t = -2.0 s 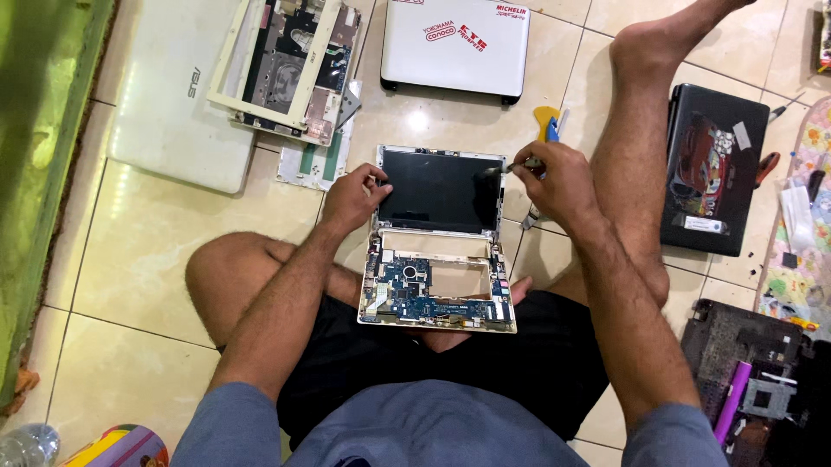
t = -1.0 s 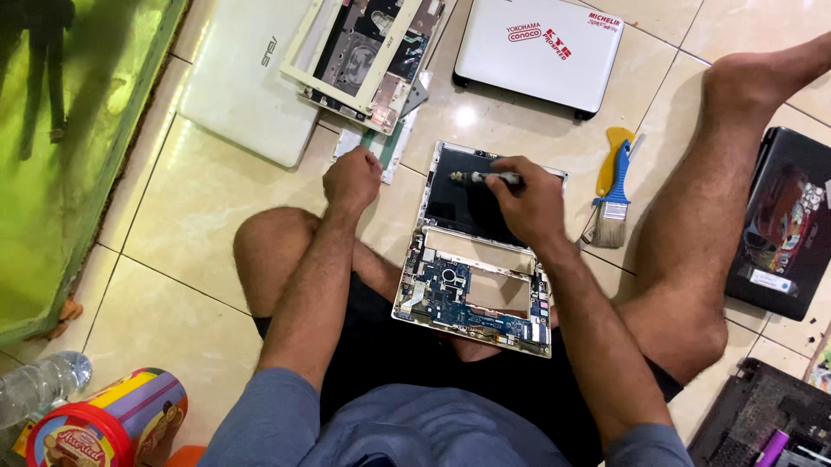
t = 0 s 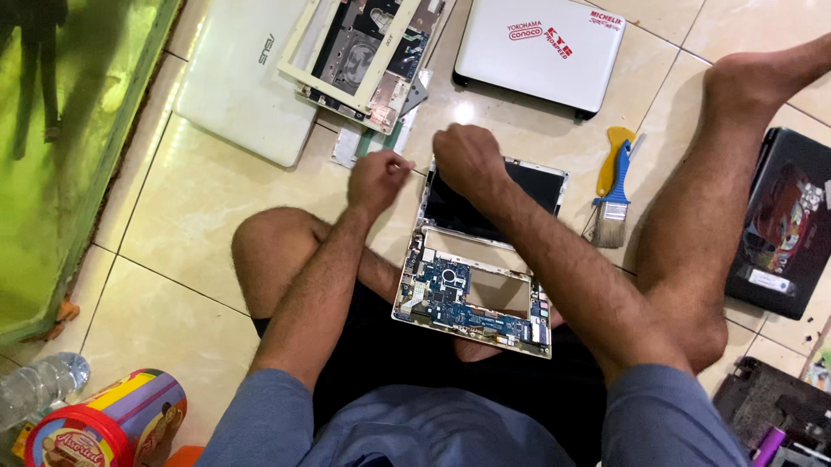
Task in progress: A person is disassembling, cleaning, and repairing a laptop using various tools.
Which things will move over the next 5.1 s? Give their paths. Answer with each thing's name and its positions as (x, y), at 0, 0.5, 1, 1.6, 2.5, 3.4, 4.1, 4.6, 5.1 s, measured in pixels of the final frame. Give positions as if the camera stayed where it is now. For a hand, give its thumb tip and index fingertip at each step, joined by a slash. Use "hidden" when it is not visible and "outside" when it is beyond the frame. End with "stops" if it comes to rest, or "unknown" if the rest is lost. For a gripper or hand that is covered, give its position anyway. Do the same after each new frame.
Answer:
black and silver screwdriver: (435, 161) (428, 173) (430, 172) (433, 172) (443, 159) (464, 182) (461, 192) (445, 201) hidden
left hand: (413, 168)/(412, 168) (432, 199)/(434, 185) (431, 198)/(432, 186) (429, 195)/(430, 183) (429, 176)/(426, 165) (376, 162)/(377, 163) (393, 161)/(392, 164) (421, 199)/(419, 198) (413, 196)/(414, 200)
right hand: (451, 154)/(452, 155) (439, 146)/(437, 148) (445, 150)/(435, 140) (440, 156)/(438, 146) (449, 157)/(446, 152) (467, 183)/(467, 174) (462, 189)/(463, 183) (444, 201)/(448, 197) (413, 209)/(411, 205)

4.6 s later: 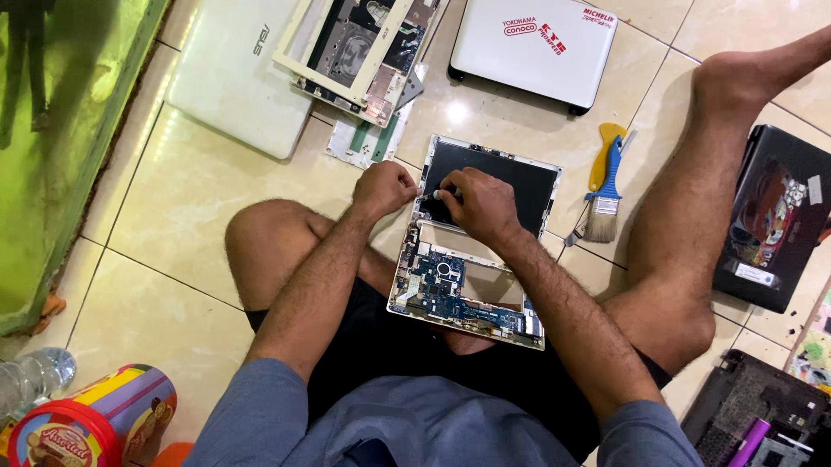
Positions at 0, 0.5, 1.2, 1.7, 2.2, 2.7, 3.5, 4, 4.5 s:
black and silver screwdriver: (441, 195) hidden hidden hidden (429, 188) (580, 213) (563, 226) (551, 224) (546, 221)
left hand: (417, 193)/(415, 193) (408, 191)/(410, 195) (414, 199)/(415, 194) (420, 205)/(419, 198) (417, 203)/(419, 198) (379, 134)/(376, 143) (374, 142)/(369, 145) (375, 146)/(371, 144) (376, 157)/(374, 152)
right hand: (440, 195)/(444, 190) (409, 202)/(407, 198) (432, 207)/(414, 187) (428, 205)/(417, 185) (435, 190)/(431, 187) (575, 216)/(580, 209) (565, 225)/(569, 222) (554, 226)/(563, 225) (548, 224)/(552, 221)

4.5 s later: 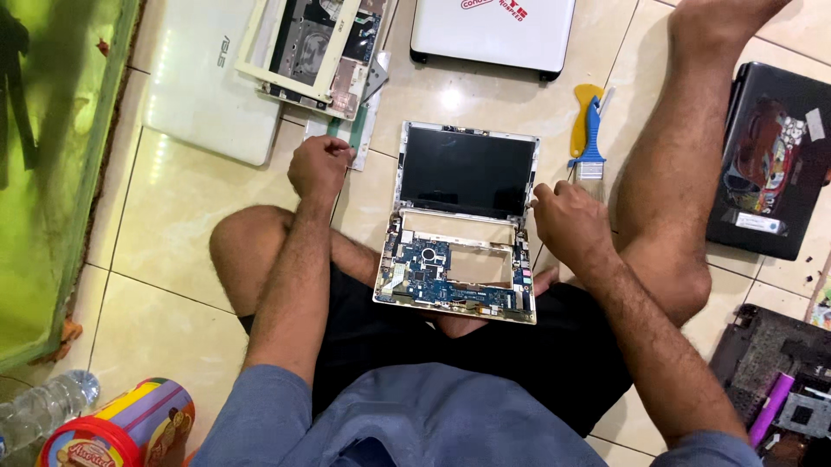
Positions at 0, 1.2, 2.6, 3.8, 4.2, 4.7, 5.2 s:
black and silver screwdriver: (535, 202) (550, 214) (581, 218) (559, 200) (563, 187) (559, 205) (559, 205)
left hand: (350, 155)/(347, 150) (373, 144)/(373, 141) (440, 176)/(444, 171) (344, 138)/(333, 139) (365, 142)/(361, 137) (353, 122)/(353, 126) (394, 191)/(393, 186)
right hand: (537, 206)/(542, 202) (557, 208)/(554, 195) (553, 206)/(550, 198) (539, 200)/(556, 188) (546, 195)/(562, 183) (571, 173)/(580, 165) (581, 169)/(597, 155)

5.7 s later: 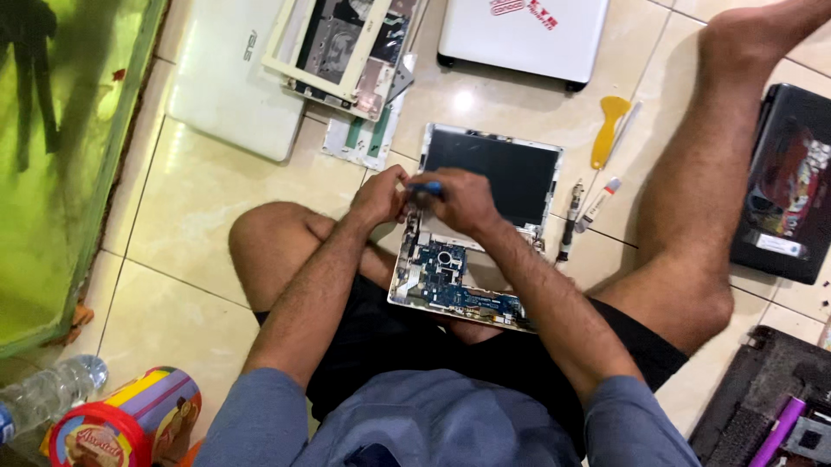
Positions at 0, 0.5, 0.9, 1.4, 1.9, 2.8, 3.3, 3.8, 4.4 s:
blue-handled paintbrush: (423, 191) (432, 192) (427, 186) (437, 187) (431, 151) (442, 122) (478, 115) (478, 116) (571, 139)
left hand: (409, 197)/(412, 190) (407, 201)/(409, 191) (409, 212)/(408, 193) (406, 207)/(406, 195) (407, 207)/(406, 195) (407, 194)/(402, 187) (424, 189)/(439, 161) stops
right hand: (419, 196)/(411, 183) (420, 205)/(421, 194) (418, 186)/(413, 173) (430, 195)/(426, 181) (420, 159)/(418, 145) (434, 130)/(433, 110) (472, 121)/(471, 103) (477, 127)/(476, 116) (564, 146)/(563, 128)

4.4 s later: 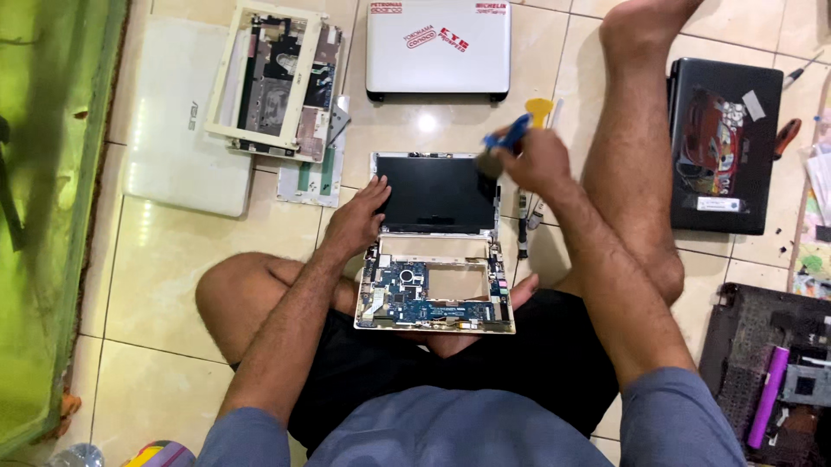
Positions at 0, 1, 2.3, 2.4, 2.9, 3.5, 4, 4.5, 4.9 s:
blue-handled paintbrush: (503, 145) (489, 200) (395, 237) (399, 225) (572, 130) (542, 132) stops
laptop LCD panel: (435, 193) (435, 193) (435, 193) (435, 193) (435, 193) (433, 194) (430, 195) (435, 204) (430, 217)
left hand: (380, 220)/(390, 189) (380, 221)/(390, 191) (368, 209)/(389, 190) (367, 211)/(389, 192) (371, 200)/(382, 184) (375, 203)/(377, 182) (383, 216)/(376, 182) (387, 212)/(373, 181) (389, 220)/(380, 196)
right hand: (498, 152)/(494, 137) (498, 222)/(504, 205) (397, 242)/(391, 233) (395, 230)/(393, 220) (571, 128)/(578, 113) (475, 184)/(479, 158) (452, 207)/(456, 156) (456, 215)/(468, 174) (462, 222)/(469, 204)

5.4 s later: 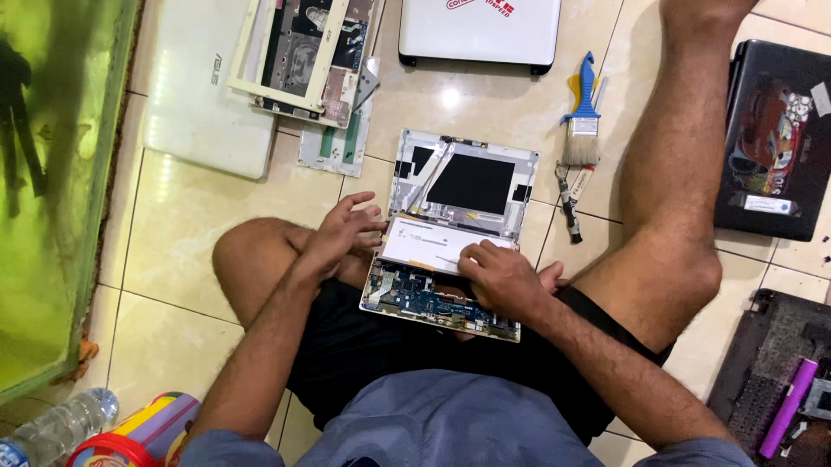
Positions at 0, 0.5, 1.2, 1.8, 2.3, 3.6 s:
laptop LCD panel: (448, 249) (446, 258) (444, 262) (445, 265) (443, 265) (437, 183)
left hand: (372, 211)/(371, 192) (392, 249)/(383, 197) (400, 218)/(402, 210) (402, 224)/(404, 214) (402, 224)/(404, 215) (362, 183)/(358, 166)
right hand: (470, 277)/(460, 270) (457, 232)/(454, 221) (454, 224)/(449, 217) (448, 215)/(453, 217) (442, 216)/(449, 220) (529, 149)/(520, 147)

